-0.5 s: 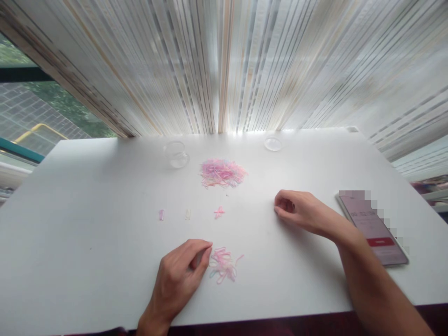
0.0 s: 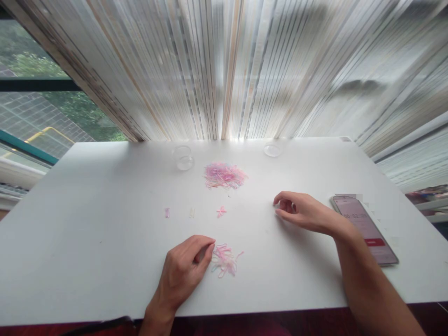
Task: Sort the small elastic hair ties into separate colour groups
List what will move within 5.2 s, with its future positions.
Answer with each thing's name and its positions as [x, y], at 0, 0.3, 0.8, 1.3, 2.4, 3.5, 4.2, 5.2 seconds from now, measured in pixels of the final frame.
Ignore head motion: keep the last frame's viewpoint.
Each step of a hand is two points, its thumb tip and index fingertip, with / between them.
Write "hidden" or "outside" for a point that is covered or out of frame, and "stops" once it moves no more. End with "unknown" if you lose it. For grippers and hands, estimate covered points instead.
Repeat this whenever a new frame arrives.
purple hair tie: hidden hidden hidden hidden hidden hidden [230, 251] [206, 232]
left hand: [210, 246]/[214, 246] [211, 250]/[219, 249] [211, 249]/[219, 249] [208, 256]/[221, 248] [219, 244]/[223, 246] [239, 227]/[242, 228] [224, 253]/[229, 256] [202, 235]/[205, 235]
right hand: [278, 211]/[277, 210] [263, 207]/[259, 209] [277, 179]/[265, 190] [270, 185]/[267, 193] [282, 175]/[277, 180] [257, 228]/[252, 224] [257, 224]/[256, 229] [274, 197]/[272, 200]

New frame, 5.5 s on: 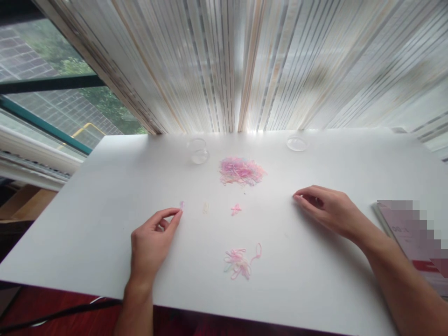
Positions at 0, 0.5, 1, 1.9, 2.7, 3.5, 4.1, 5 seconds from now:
bright pink hair tie: [258, 250] [258, 250] [258, 250] [258, 250] [257, 250] [256, 252] [253, 246] [237, 209]
left hand: [180, 213]/[176, 211] [178, 210]/[180, 209] [178, 209]/[177, 206] [211, 235]/[214, 233] [235, 255]/[242, 251] [250, 255]/[256, 255] [245, 246]/[249, 247] [231, 213]/[234, 211]
right hand: [295, 197]/[296, 202] [294, 197]/[294, 200] [294, 197]/[295, 202] [302, 208]/[306, 213] [265, 251]/[258, 252] [265, 255]/[259, 252] [265, 246]/[262, 249] [265, 241]/[258, 243]

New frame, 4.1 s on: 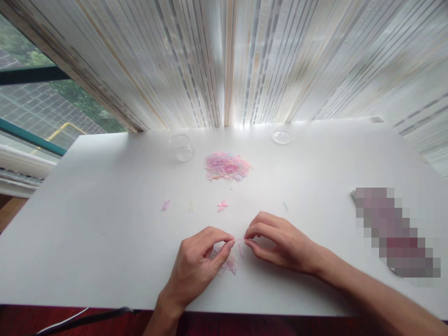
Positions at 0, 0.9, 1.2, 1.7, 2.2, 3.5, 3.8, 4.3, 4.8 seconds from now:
bright pink hair tie: [239, 242] [223, 205] [223, 206] [223, 205] [222, 206] [222, 206] hidden hidden hidden
pink hair tie: [242, 252] [242, 252] [242, 252] [242, 252] [230, 245] [222, 216] [218, 209] [236, 208] [242, 205]
left hand: [230, 242]/[234, 243] [217, 210]/[220, 208] [219, 211]/[220, 208] [219, 211]/[220, 210] [219, 243]/[227, 241] [215, 221]/[217, 222] [212, 210]/[214, 211] [227, 212]/[229, 214] [237, 212]/[239, 214]
right hand: [249, 240]/[247, 244] [251, 236]/[244, 238] [252, 236]/[245, 239] [252, 236]/[245, 239] [246, 248]/[239, 248] [250, 232]/[244, 229] [250, 231]/[245, 232] [255, 220]/[250, 223] [271, 209]/[271, 200]

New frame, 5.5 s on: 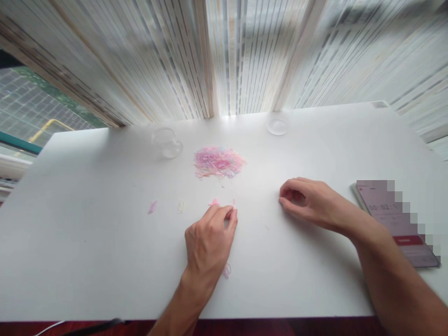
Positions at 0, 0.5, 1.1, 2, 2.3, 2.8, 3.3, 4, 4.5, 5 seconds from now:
pink hair tie: hidden hidden hidden hidden [210, 263] [218, 257] [233, 245] [209, 211] [238, 210] [236, 208]
left hand: [227, 211]/[232, 212] [230, 213]/[235, 213] [230, 216]/[233, 218] [196, 267]/[208, 260] [202, 265]/[209, 270] [213, 258]/[222, 261] [224, 247]/[231, 248] [204, 214]/[207, 214] [231, 213]/[233, 213] [234, 212]/[236, 205]
right hand: [285, 201]/[286, 204] [283, 200]/[284, 205] [282, 201]/[283, 204] [272, 194]/[265, 194] [272, 195]/[265, 195] [253, 230]/[245, 224] [244, 243]/[241, 248] [248, 230]/[241, 233] [254, 219]/[248, 222] [254, 219]/[248, 221]

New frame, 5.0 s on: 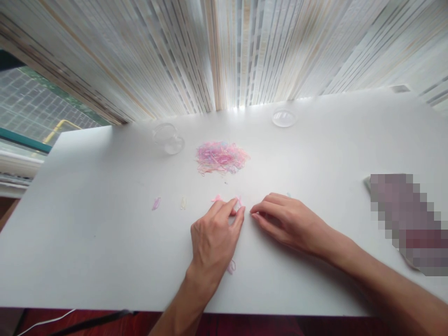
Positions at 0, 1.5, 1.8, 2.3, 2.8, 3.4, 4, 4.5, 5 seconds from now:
pale yellow hair tie: hidden hidden hidden hidden [233, 254] [183, 212] [183, 204] stops
left hand: [237, 208]/[239, 201] [208, 254]/[217, 254] [207, 255]/[215, 259] [217, 265]/[222, 257] [224, 258]/[232, 259] [182, 221]/[184, 219] [176, 209]/[178, 208] [206, 244]/[209, 232] [222, 252]/[229, 252]
right hand: [258, 215]/[252, 218] [232, 261]/[228, 260] [230, 262]/[232, 264] [234, 259]/[235, 266] [236, 256]/[235, 264] [239, 255]/[238, 263] [239, 254]/[237, 264] [239, 247]/[235, 255] [238, 252]/[235, 250]

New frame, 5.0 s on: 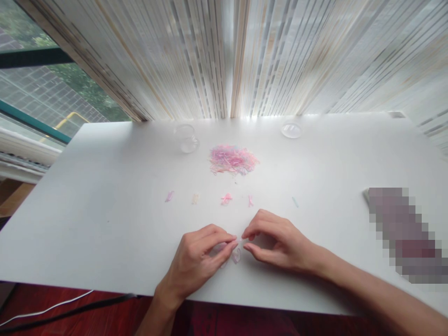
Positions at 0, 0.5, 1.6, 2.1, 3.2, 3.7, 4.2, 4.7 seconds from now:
light pink hair tie: [238, 240] [241, 239] [245, 228] [248, 206] [251, 200] stops
left hand: [232, 244]/[239, 244] [234, 245]/[242, 241] [237, 231]/[242, 229] [240, 212]/[243, 212] [224, 227]/[230, 225] [208, 254]/[218, 247] [208, 250]/[214, 255] [211, 243]/[218, 245]
right hand: [248, 245]/[245, 243] [248, 241]/[245, 241] [256, 225]/[253, 230] [270, 201]/[267, 204] [288, 185]/[291, 192] [264, 210]/[257, 214] [291, 173]/[287, 180] [281, 185]/[277, 192]

